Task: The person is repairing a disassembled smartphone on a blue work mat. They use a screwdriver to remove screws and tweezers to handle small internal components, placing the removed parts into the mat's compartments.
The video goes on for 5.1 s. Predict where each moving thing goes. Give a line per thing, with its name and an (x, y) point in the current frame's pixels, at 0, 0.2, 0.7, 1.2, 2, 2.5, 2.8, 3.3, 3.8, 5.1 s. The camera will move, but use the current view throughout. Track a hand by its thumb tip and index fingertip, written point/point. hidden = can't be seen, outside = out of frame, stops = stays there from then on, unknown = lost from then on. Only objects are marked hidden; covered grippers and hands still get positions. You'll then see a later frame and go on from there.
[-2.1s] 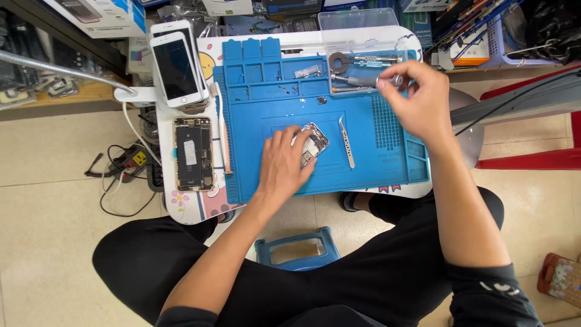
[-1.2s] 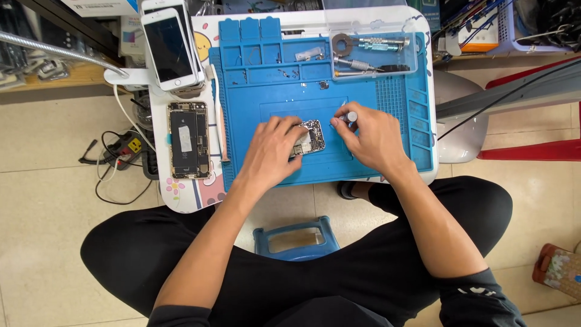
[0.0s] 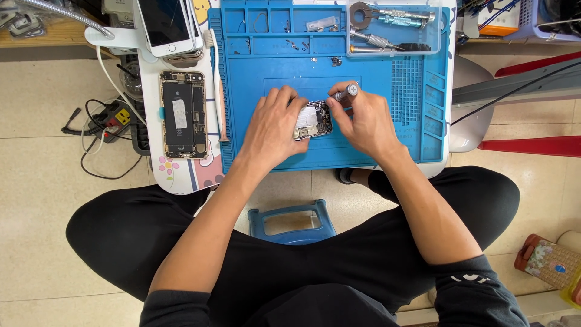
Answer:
silver precision screwdriver: (344, 94) (345, 93) (344, 93) (331, 100) (322, 100) (326, 98) (324, 99) (327, 100) (334, 98) (345, 82)
left hand: (302, 143)/(304, 104) (301, 143)/(302, 104) (301, 142)/(303, 104) (301, 143)/(308, 103) (304, 143)/(311, 108) (302, 142)/(314, 109) (302, 141)/(314, 109) (302, 143)/(314, 107) (303, 143)/(314, 108) (327, 136)/(310, 94)
right hand: (331, 100)/(334, 94) (333, 97)/(334, 93) (333, 97)/(334, 93) (322, 99)/(329, 93) (320, 88)/(334, 90) (326, 84)/(328, 81) (324, 90)/(332, 88) (336, 94)/(330, 86) (331, 99)/(331, 91) (338, 89)/(342, 75)

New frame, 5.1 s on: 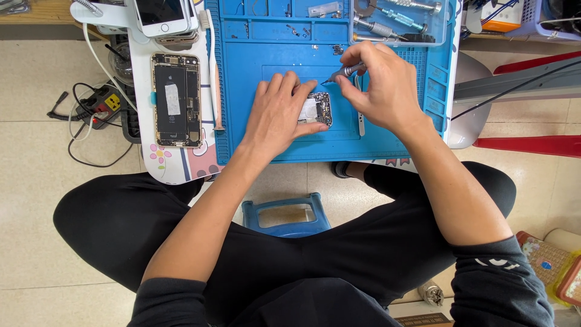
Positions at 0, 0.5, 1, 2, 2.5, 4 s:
silver precision screwdriver: (349, 71) (399, 29) (406, 15) (395, 23) stops
curved metal tweezers: (361, 120) (361, 120) (361, 120) (361, 120) (368, 89) (352, 86)
left hand: (327, 127)/(311, 83) (335, 130)/(324, 81) (334, 134)/(323, 81) (315, 126)/(314, 92) (310, 137)/(309, 104) (313, 137)/(302, 101)
right hand: (340, 78)/(346, 63) (382, 26)/(393, 24) (397, 14)/(407, 8) (360, 84)/(371, 93) (363, 93)/(372, 95) (341, 85)/(341, 83)

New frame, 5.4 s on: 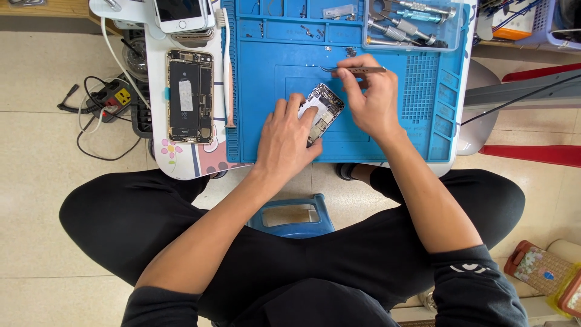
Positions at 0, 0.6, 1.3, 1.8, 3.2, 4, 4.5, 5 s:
opened phone chassis with empty battery bay: (317, 115) (315, 118) (319, 114) (328, 121) (335, 121) stops
silver precision screwdriver: (409, 28) (409, 28) (409, 28) (409, 28) (409, 27) (385, 74) (358, 78) (349, 78)
curved metal tweezers: (357, 70) (330, 73) (352, 68) (373, 99) (389, 103) (389, 103) hidden hidden
left hand: (320, 138)/(312, 111) (319, 137)/(311, 113) (322, 137)/(312, 111) (329, 138)/(320, 109) (335, 134)/(328, 102) stops
right hand: (342, 68)/(339, 66) (320, 71)/(316, 68) (344, 65)/(339, 64) (372, 126)/(367, 98) (413, 29)/(419, 20) (386, 75)/(383, 70) (346, 80)/(344, 76) (339, 83)/(336, 79)

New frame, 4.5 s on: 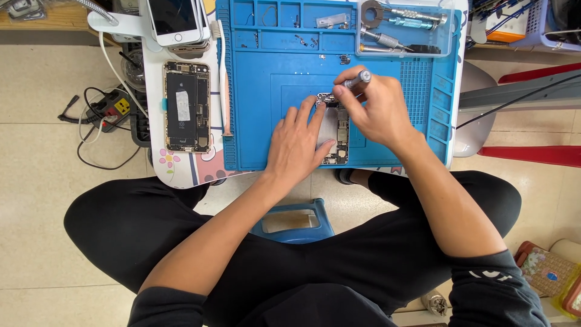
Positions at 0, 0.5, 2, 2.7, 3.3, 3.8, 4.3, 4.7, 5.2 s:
silver precision screwdriver: (352, 84) (343, 85) (323, 92) (330, 90) hidden hidden (325, 92) (330, 92) (339, 91)
right hand: (340, 87)/(338, 83) (333, 90)/(330, 86) (321, 76)/(323, 72) (335, 73)/(333, 68) (324, 79)/(330, 84) (330, 81)/(328, 71) (332, 80)/(330, 77) (337, 88)/(332, 75) (335, 96)/(333, 81)

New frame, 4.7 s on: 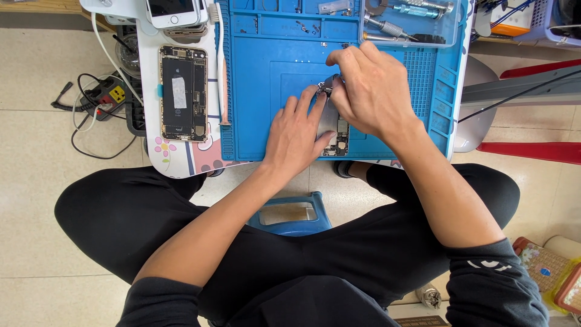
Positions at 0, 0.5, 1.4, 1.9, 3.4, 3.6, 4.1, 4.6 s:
silver precision screwdriver: (332, 80) (342, 80) (351, 63) (346, 65) (411, 14) (409, 19) stops
left hand: (334, 131)/(323, 95) (334, 131)/(323, 95) (310, 109)/(296, 86) (310, 114)/(295, 87) (310, 113)/(304, 83) stops
right hand: (339, 77)/(334, 63) (337, 86)/(335, 69) (340, 66)/(348, 50) (337, 69)/(343, 54) (409, 16)/(413, 5) (410, 19)/(411, 9) (383, 55)/(384, 54) (379, 87)/(374, 87)

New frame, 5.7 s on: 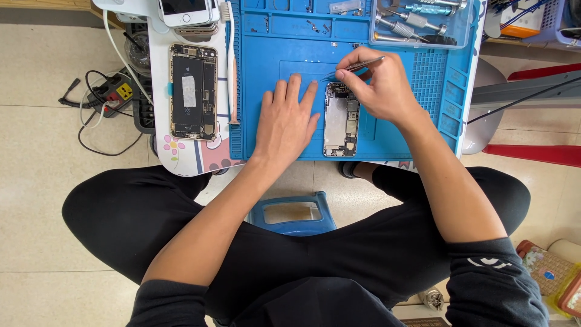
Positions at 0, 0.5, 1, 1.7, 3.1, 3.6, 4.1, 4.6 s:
curved metal tweezers: (355, 67) (351, 68) (352, 68) (344, 61) (337, 63) (355, 63) (352, 65) (349, 66)
right hand: (338, 71)/(338, 71) (336, 71)/(336, 74) (335, 72)/(335, 74) (329, 56)/(324, 54) (323, 58)/(319, 55) (340, 59)/(335, 66) (338, 60)/(334, 63) (335, 61)/(331, 61)

